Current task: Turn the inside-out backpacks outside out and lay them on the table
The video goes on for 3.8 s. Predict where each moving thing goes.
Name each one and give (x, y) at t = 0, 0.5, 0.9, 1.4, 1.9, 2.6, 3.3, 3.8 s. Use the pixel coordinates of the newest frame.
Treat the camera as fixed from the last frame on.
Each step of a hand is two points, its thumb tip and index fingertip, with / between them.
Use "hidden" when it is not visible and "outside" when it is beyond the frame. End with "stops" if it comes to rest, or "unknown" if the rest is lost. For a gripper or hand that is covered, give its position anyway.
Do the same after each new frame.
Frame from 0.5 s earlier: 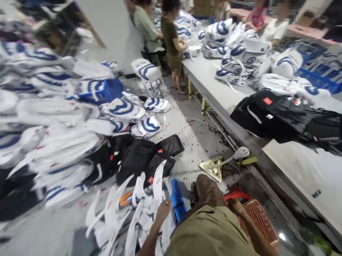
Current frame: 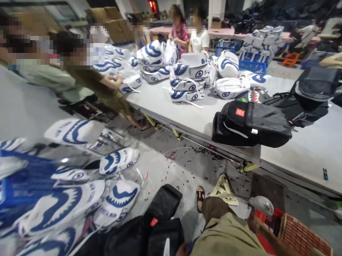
white shark backpack with black lining (first): (255, 121) (255, 121) (247, 119) (255, 119) (256, 140) (253, 135) (246, 139) (247, 139)
white shark backpack with black lining (second): (232, 137) (232, 137) (232, 137) (221, 122) (218, 109) (220, 112) stops

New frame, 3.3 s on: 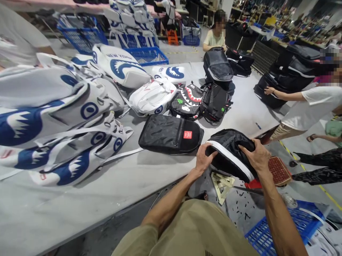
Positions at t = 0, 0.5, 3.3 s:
white shark backpack with black lining (first): (231, 154) (229, 150) (225, 182)
left hand: (216, 151)/(212, 145) (210, 149)/(208, 142) (208, 189)/(211, 188)
right hand: (240, 145)/(248, 140) (236, 138)/(245, 135) (253, 209)/(254, 196)

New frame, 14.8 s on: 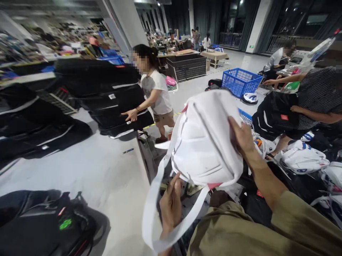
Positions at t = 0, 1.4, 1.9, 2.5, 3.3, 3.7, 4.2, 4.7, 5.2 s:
white shark backpack with black lining (first): (206, 140) (222, 106) stops
right hand: (229, 117)/(227, 125) (216, 163)/(219, 164) (210, 175)/(213, 176) (195, 215)/(200, 209) outside/(131, 254) outside outside outside outside

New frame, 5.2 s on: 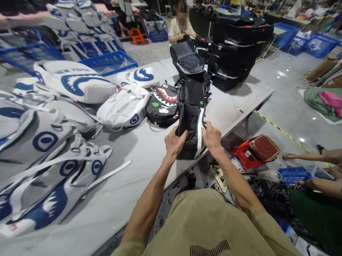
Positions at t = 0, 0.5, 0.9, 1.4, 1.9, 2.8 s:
white shark backpack with black lining (second): (191, 131) (190, 136) (223, 146) (283, 207) (315, 203) (298, 188)
left hand: (186, 131)/(182, 125) (170, 132)/(167, 130) (206, 132)/(201, 130) (263, 159)/(262, 150) (271, 169)/(283, 165) (277, 165)/(260, 163)
right hand: (202, 128)/(204, 123) (218, 146)/(216, 155) (225, 144)/(235, 132) (263, 181)/(261, 176) (294, 186)/(290, 192) (297, 178)/(285, 176)

